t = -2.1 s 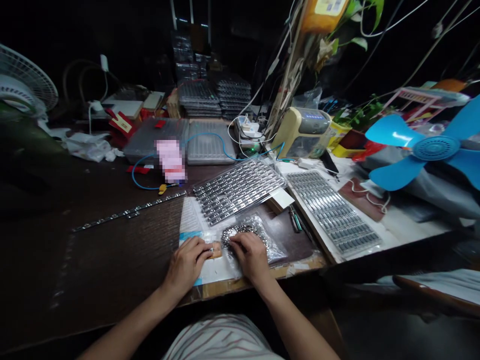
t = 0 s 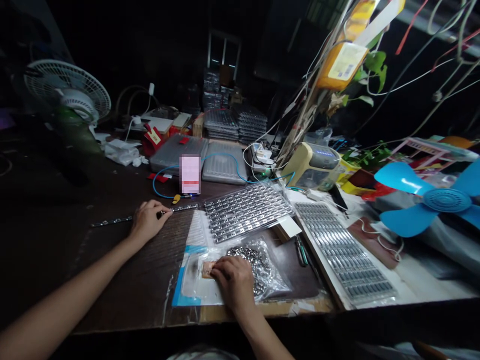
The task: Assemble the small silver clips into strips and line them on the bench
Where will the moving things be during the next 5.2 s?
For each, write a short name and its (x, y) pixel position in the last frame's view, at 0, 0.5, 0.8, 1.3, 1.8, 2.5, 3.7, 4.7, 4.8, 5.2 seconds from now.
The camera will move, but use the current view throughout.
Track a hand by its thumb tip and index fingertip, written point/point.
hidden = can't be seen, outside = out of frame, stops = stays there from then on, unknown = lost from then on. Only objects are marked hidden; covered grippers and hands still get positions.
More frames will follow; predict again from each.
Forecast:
small silver clip: hidden hidden (201, 201) (210, 260) (213, 267) (208, 256) hidden (177, 207) hidden hidden
left hand: (169, 210)/(168, 212) (209, 201)/(209, 203) (199, 203)/(202, 201) (210, 260)/(212, 258) (214, 268)/(217, 267) (207, 256)/(210, 255) (223, 270)/(226, 271) (180, 208)/(182, 208) (197, 205)/(197, 205) (201, 203)/(202, 202)
right hand: (213, 268)/(214, 269) (210, 269)/(209, 268) (223, 266)/(223, 253) (237, 259)/(234, 256) (241, 258)/(235, 255) (212, 266)/(211, 261) (245, 264)/(241, 264) (212, 267)/(211, 268) (213, 268)/(211, 268) (228, 267)/(227, 251)

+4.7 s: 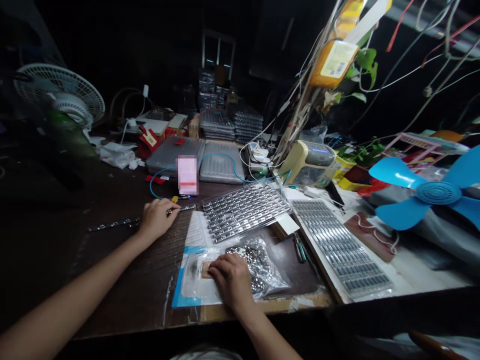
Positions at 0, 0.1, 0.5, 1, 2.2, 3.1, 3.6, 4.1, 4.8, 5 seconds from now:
small silver clip: hidden hidden (200, 204) (209, 265) (209, 260) (215, 254) (209, 245) (204, 237) hidden hidden
left hand: (178, 210)/(180, 210) (194, 206)/(195, 207) (199, 204)/(200, 203) (207, 264)/(211, 263) (208, 261)/(212, 258) (214, 256)/(217, 254) (222, 269)/(225, 268) (204, 237)/(207, 235) (199, 205)/(199, 206) (209, 202)/(208, 204)
right hand: (211, 267)/(210, 268) (212, 268)/(210, 268) (227, 267)/(226, 251) (237, 260)/(233, 258) (210, 267)/(208, 264) (237, 260)/(236, 261) (242, 260)/(238, 260) (227, 266)/(227, 267) (214, 268)/(211, 263) (233, 267)/(230, 253)

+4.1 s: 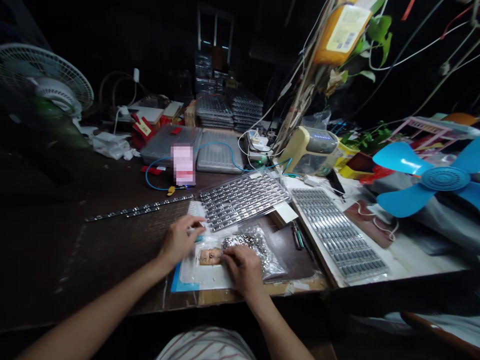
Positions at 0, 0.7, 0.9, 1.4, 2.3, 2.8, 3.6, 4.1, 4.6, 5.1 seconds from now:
small silver clip: hidden hidden hidden (201, 234) (211, 256) (206, 247) hidden hidden (177, 201) (163, 205)
left hand: (201, 226)/(204, 224) (196, 195)/(196, 196) (206, 191)/(206, 193) (199, 233)/(205, 231) (211, 253)/(214, 254) (205, 247)/(208, 246) (220, 254)/(223, 253) (221, 257)/(223, 258) (180, 199)/(180, 199) (163, 205)/(165, 204)
right hand: (225, 253)/(225, 254) (211, 255)/(209, 250) (231, 253)/(228, 240) (237, 246)/(233, 245) (235, 247)/(230, 246) (218, 251)/(215, 243) (238, 247)/(235, 249) (241, 247)/(234, 241) (237, 249)/(236, 251) (212, 254)/(214, 256)

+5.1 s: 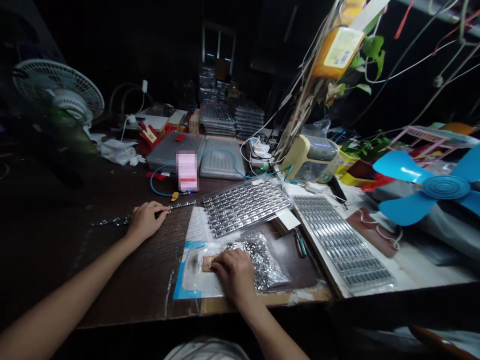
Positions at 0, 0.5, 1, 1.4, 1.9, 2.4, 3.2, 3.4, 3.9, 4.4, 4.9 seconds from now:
small silver clip: hidden hidden (204, 228) (213, 260) (214, 263) (209, 253) (211, 255) (211, 251) hidden hidden hidden
left hand: (167, 211)/(169, 210) (210, 198)/(209, 199) (203, 229)/(208, 227) (212, 260)/(215, 258) (214, 262)/(217, 262) (208, 254)/(211, 252) (208, 255)/(212, 253) (209, 251)/(213, 250) (223, 263)/(226, 262) (223, 263)/(226, 262) (216, 250)/(220, 249)
right hand: (215, 261)/(216, 263) (232, 262)/(231, 247) (239, 256)/(236, 255) (244, 254)/(238, 253) (239, 255)/(235, 255) (212, 261)/(212, 259) (238, 266)/(246, 246) (237, 259)/(236, 250) (242, 253)/(235, 248) (244, 254)/(237, 254) (244, 254)/(237, 249)

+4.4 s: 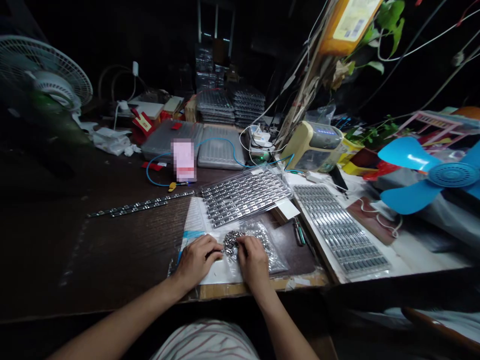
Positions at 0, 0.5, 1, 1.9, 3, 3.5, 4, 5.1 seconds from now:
left hand: (221, 251)/(224, 251) (214, 239)/(218, 238) (171, 200)/(171, 201) (206, 186)/(206, 187) (212, 250)/(215, 248) (212, 249)/(214, 249) (207, 244)/(211, 243) (221, 253)/(225, 253)
right hand: (242, 243)/(236, 242) (243, 243)/(235, 238) (211, 251)/(211, 253) (236, 244)/(233, 244) (238, 243)/(231, 240) (230, 245)/(228, 245) (223, 245)/(221, 237) (239, 241)/(234, 240)

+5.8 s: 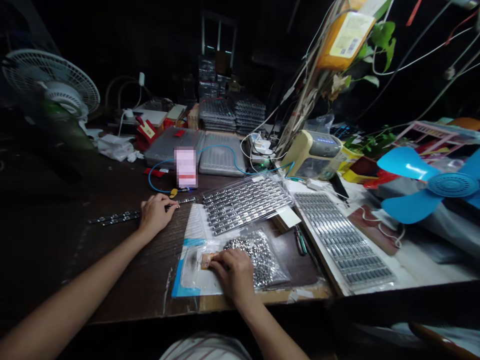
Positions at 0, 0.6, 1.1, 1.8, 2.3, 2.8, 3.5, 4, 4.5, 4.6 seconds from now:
small silver clip: hidden hidden (196, 234) (213, 259) (212, 259) (210, 252) (209, 250) hidden hidden hidden
left hand: (177, 204)/(177, 204) (206, 191)/(206, 193) (194, 235)/(199, 233) (212, 260)/(216, 258) (213, 259)/(217, 259) (208, 253)/(212, 252) (207, 251)/(211, 251) (221, 260)/(225, 259) stops
right hand: (211, 262)/(214, 262) (222, 257)/(221, 246) (234, 252)/(230, 249) (236, 252)/(232, 250) (238, 251)/(231, 247) (210, 257)/(212, 260) (232, 255)/(231, 248) (236, 252)/(231, 249) stops

